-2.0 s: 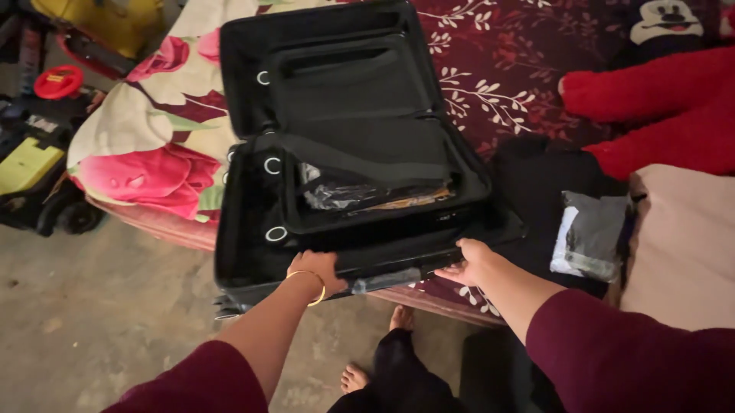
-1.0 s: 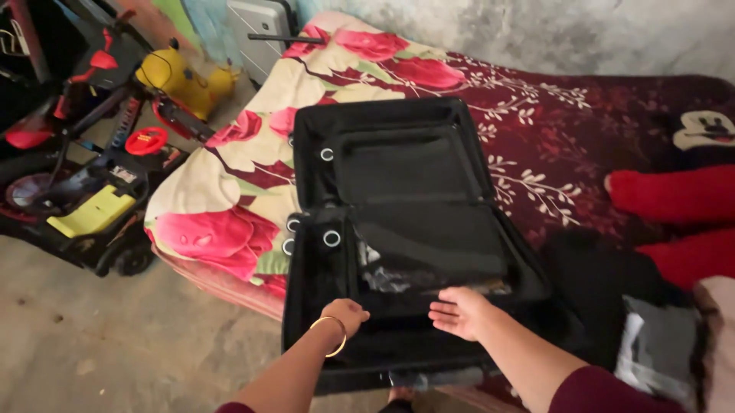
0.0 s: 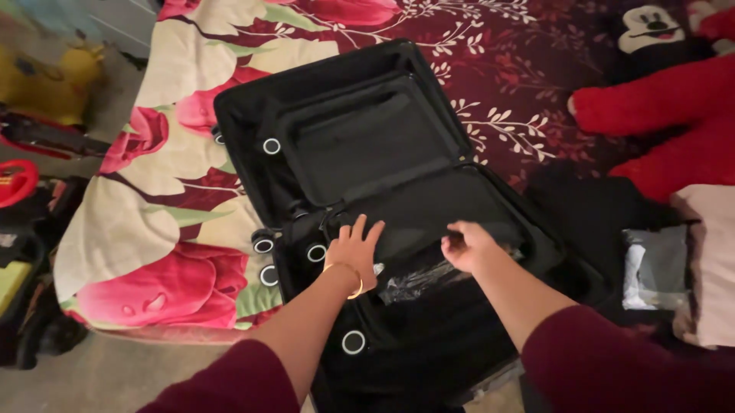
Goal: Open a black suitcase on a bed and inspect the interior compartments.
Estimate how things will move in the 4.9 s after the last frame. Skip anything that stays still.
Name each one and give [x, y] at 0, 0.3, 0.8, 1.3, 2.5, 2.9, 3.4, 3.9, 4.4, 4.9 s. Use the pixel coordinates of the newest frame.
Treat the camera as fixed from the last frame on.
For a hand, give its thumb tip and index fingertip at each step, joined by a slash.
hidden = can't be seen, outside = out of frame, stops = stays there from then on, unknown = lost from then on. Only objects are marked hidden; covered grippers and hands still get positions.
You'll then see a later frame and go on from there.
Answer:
grey garment in clear plastic bag: [431, 275] [431, 275] [431, 275] [431, 275] [472, 213] [423, 231] stops
left hand: [369, 273]/[382, 228] [371, 193]/[361, 190] [340, 175]/[300, 169] [350, 193]/[313, 174] [418, 234]/[421, 210] [430, 313]/[416, 270] [324, 298]/[329, 286] [281, 288]/[287, 276] [235, 248]/[241, 237] [188, 213]/[206, 207]
right hand: [449, 226]/[452, 232] [450, 173]/[450, 174] [454, 194]/[453, 199] [456, 254]/[456, 256] [460, 258]/[456, 253] [479, 267]/[473, 269] [451, 267]/[445, 265] [429, 304]/[422, 303] [419, 291]/[414, 290] [369, 314]/[365, 310]

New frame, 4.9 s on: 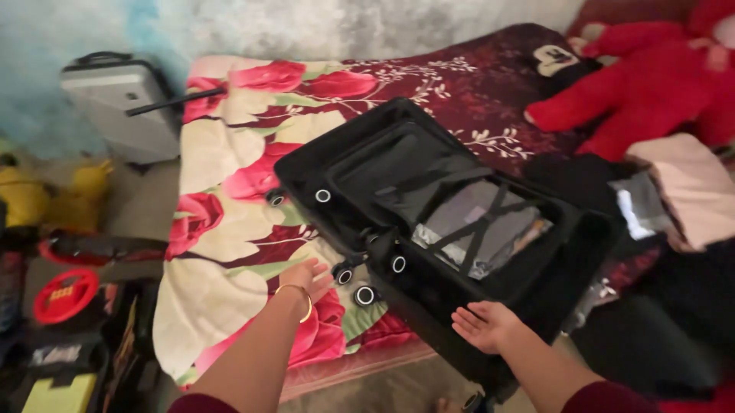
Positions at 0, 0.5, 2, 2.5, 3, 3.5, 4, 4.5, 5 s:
small hard-shell suitcase with black lining: [436, 201] [436, 201] [443, 201] [452, 197] [440, 197] [423, 196] [352, 182] [271, 233] [308, 203]
left hand: [311, 265]/[318, 259] [334, 238]/[342, 230] [370, 215]/[364, 226] [382, 220]/[373, 235] [381, 212]/[378, 216] [360, 218]/[359, 223] [296, 224]/[294, 228] [229, 298]/[232, 303] [267, 261]/[266, 268]
right hand: [473, 306]/[468, 305] [514, 303]/[509, 300] [476, 290]/[476, 293] [486, 284]/[482, 289] [488, 288]/[488, 288] [489, 280]/[480, 279] [444, 247]/[439, 250] [381, 254]/[381, 257] [421, 238]/[419, 239]

